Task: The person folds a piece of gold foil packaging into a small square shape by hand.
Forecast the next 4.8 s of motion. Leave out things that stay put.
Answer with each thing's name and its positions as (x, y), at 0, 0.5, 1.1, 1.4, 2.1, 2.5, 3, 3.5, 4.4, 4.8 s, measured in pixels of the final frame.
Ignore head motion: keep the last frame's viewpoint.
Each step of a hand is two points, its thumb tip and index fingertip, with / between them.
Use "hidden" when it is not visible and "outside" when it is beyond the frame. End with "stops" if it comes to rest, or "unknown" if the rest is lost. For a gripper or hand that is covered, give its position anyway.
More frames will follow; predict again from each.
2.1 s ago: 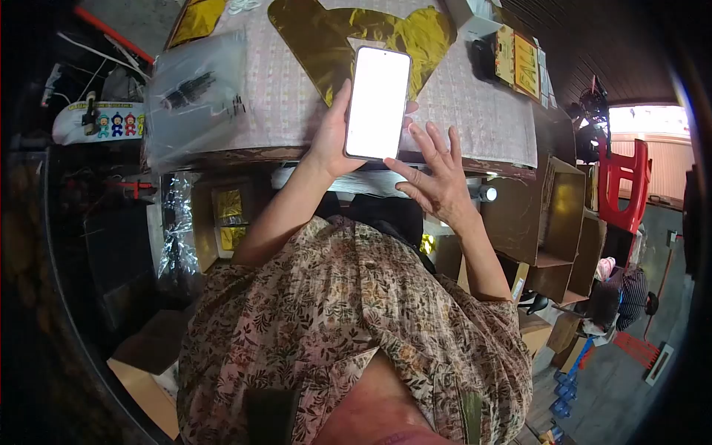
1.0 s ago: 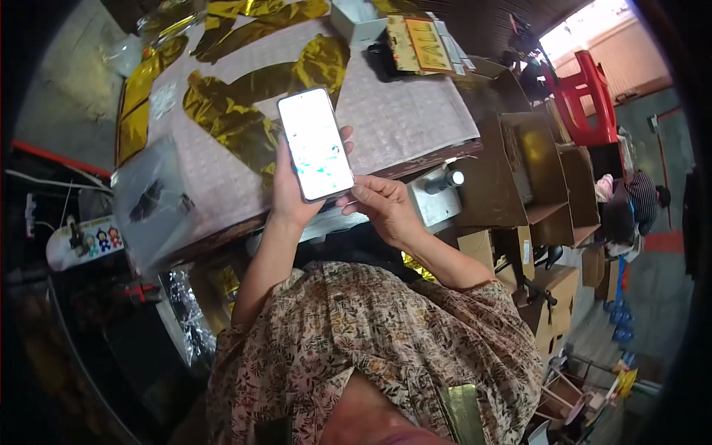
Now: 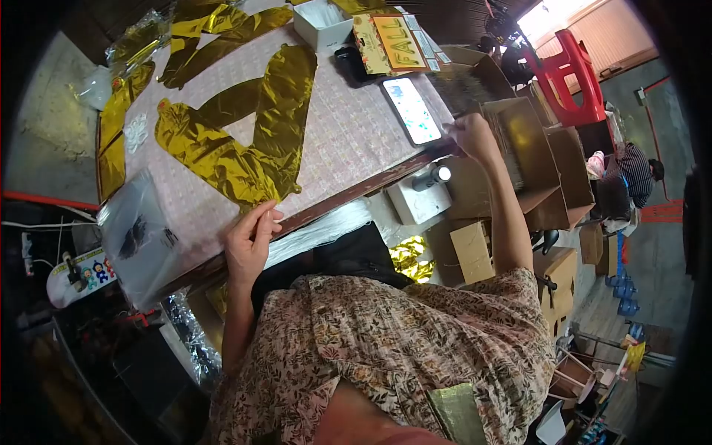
yellow FALL printed card: (390, 43) (390, 43) (390, 43) (390, 43) (393, 46) (424, 78) (425, 112) (412, 108) stops
gold foil letter balloon: (115, 128) (115, 128) (115, 128) (115, 128) (115, 128) (115, 128) (115, 128) (115, 128) (125, 140) (126, 142)
left hand: (268, 215)/(272, 202) (267, 215)/(270, 200) (267, 216)/(270, 202) (266, 215)/(269, 202) (264, 217)/(267, 201) (266, 217)/(269, 202) (264, 221)/(267, 205) (210, 209)/(207, 193) (111, 189)/(111, 182) (99, 172)/(101, 171)
right hand: (446, 128)/(448, 137) (423, 97)/(443, 102) (393, 127)/(429, 102) (394, 124)/(428, 97) (436, 65)/(434, 74) (483, 93)/(476, 97) (473, 139)/(468, 146) (264, 179)/(240, 146) (173, 159)/(155, 135) (119, 160)/(110, 142)

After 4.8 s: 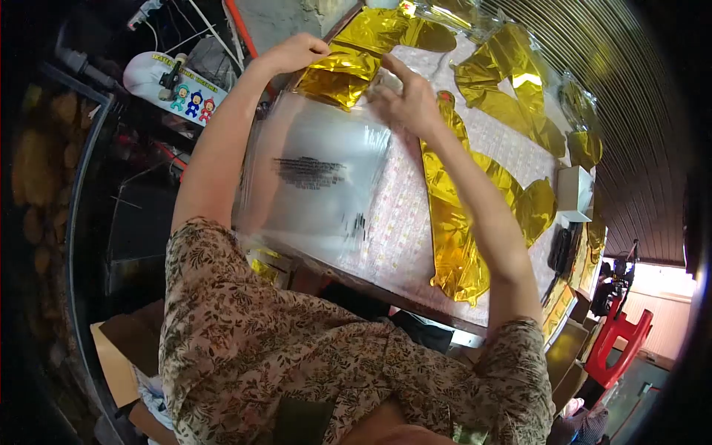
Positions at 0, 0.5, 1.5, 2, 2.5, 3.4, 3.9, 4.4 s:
gold foil letter balloon: (354, 56) (353, 55) (349, 60) (350, 57) (378, 23) (571, 142) (510, 249) (562, 234)
left hand: (326, 57)/(326, 57) (333, 48)/(326, 36) (326, 74)/(322, 47) (325, 61)/(320, 58) (365, 59)/(367, 48) (458, 176)/(461, 145) (488, 147)/(468, 168) (501, 185)/(441, 209)
right hand: (377, 90)/(383, 60) (356, 78)/(356, 74) (367, 57)/(364, 61) (363, 61)/(354, 53) (390, 15)/(390, 12) (643, 122)/(640, 108) (524, 304)/(524, 297) (616, 298)/(627, 284)

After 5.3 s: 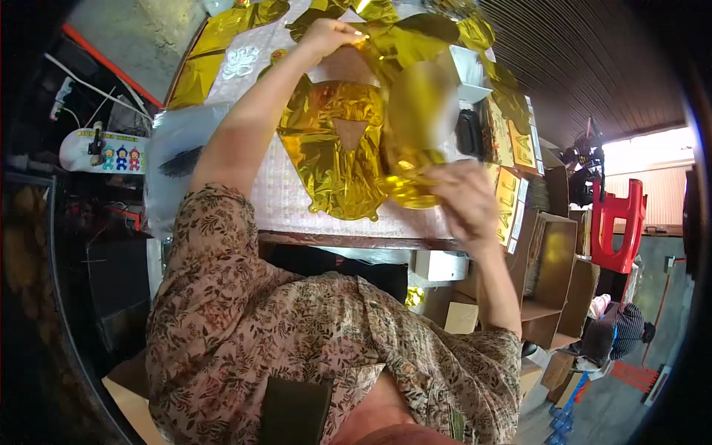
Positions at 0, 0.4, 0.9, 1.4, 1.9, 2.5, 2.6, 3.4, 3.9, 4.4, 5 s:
gold foil letter balloon: (417, 100) (367, 121) (347, 132) stops
left hand: (363, 38)/(358, 38) (318, 74)/(311, 57) (300, 122)/(294, 97) (300, 126)/(288, 99) (301, 120)/(291, 94) (322, 140)/(322, 120) (322, 138)/(321, 119) (320, 140)/(320, 119) (325, 138)/(323, 117) (478, 118)/(477, 117) (502, 110)/(496, 112)
right hand: (432, 193)/(429, 187) (373, 207)/(369, 190) (364, 153)/(360, 124) unknown

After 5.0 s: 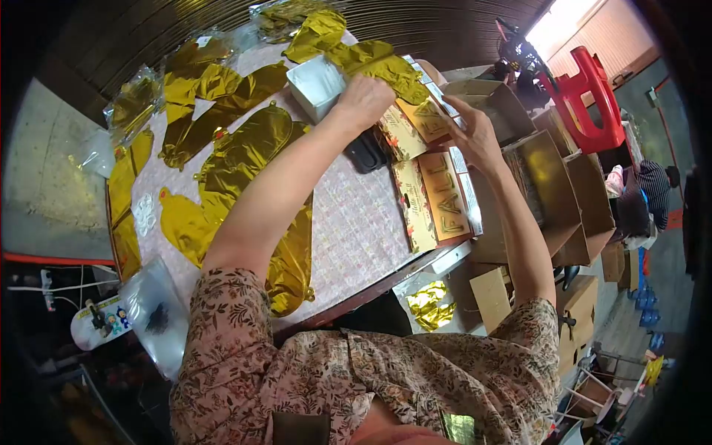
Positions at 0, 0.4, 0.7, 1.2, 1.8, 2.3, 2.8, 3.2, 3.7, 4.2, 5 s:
gold foil letter balloon: (384, 67) (397, 76) (393, 73) (381, 59) (372, 46) (357, 28) (258, 8) (134, 82) (123, 164) (222, 244) (254, 211)
left hand: (379, 97)/(376, 102) (388, 74)/(375, 68) (389, 67)/(373, 65) (358, 31)/(355, 24) (365, 19)/(357, 26) (348, 12)/(347, 13) outside (78, 27)/(88, 22) (48, 210)/(82, 184) (194, 230)/(205, 224) (212, 154)/(198, 142)
right hand: (441, 115)/(444, 96) (425, 78)/(431, 55) (412, 66)/(420, 57) (425, 84)/(428, 68) (412, 64)/(411, 59) (354, 57)/(355, 54) (337, 68)/(344, 67) (273, 16)/outside (50, 88)/(55, 85) (198, 334)/(177, 279) (296, 282)/(273, 282)

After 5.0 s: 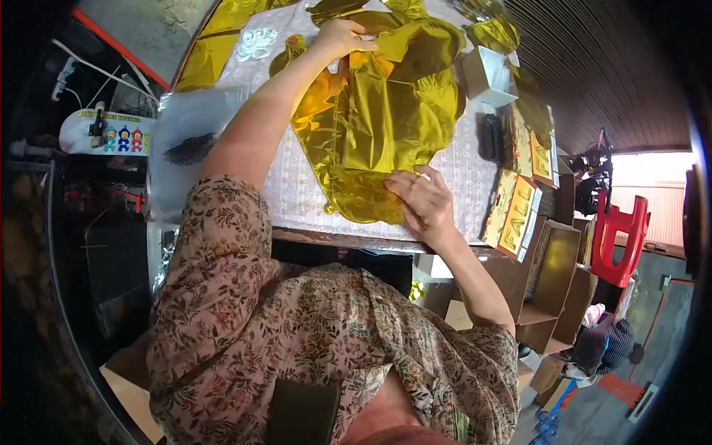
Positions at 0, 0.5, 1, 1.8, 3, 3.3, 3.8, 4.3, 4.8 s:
gold foil letter balloon: (392, 117) (376, 127) (371, 122) (371, 122) (375, 121) (378, 134) stops
left hand: (375, 45)/(363, 27) (328, 101)/(330, 93) (325, 104)/(332, 93) (342, 107)/(339, 97) (335, 58)/(344, 49) (344, 51)/(356, 47) (376, 86)/(379, 74) (371, 84)/(374, 70) (282, 106)/(276, 98)
right hand: (404, 199)/(392, 185) (380, 210)/(375, 188) (367, 158)/(374, 126) (364, 164)/(373, 130) stops

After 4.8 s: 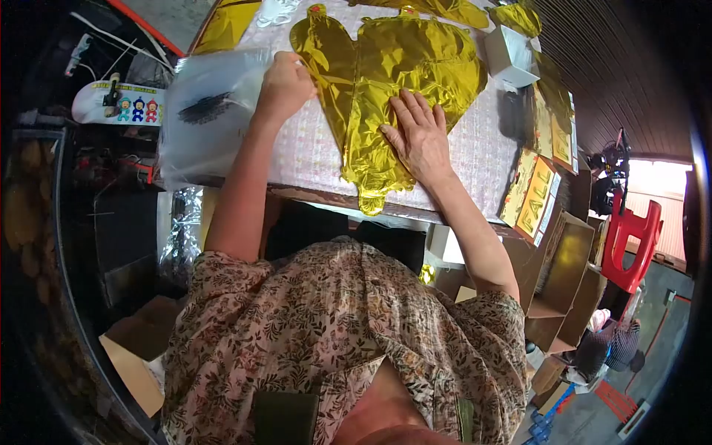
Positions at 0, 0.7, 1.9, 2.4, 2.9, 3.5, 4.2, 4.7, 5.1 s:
gold foil letter A balloon: (334, 89) (363, 94) (371, 94) (369, 99) (363, 107) (361, 134) (359, 113) stops
left hand: (302, 67)/(296, 60) (357, 62)/(360, 55) (365, 67)/(371, 49) (363, 67)/(372, 48) (366, 68)/(370, 50) (367, 70)/(370, 49) (369, 73)/(371, 49) (373, 92)/(371, 48) (373, 93)/(371, 49)
right hand: (384, 128)/(396, 99) (385, 127)/(397, 99) (387, 127)/(396, 97) (362, 124)/(361, 105) (359, 154)/(348, 137) (361, 131)/(344, 109) (364, 146)/(355, 111) (372, 156)/(367, 120) (359, 174)/(339, 143)

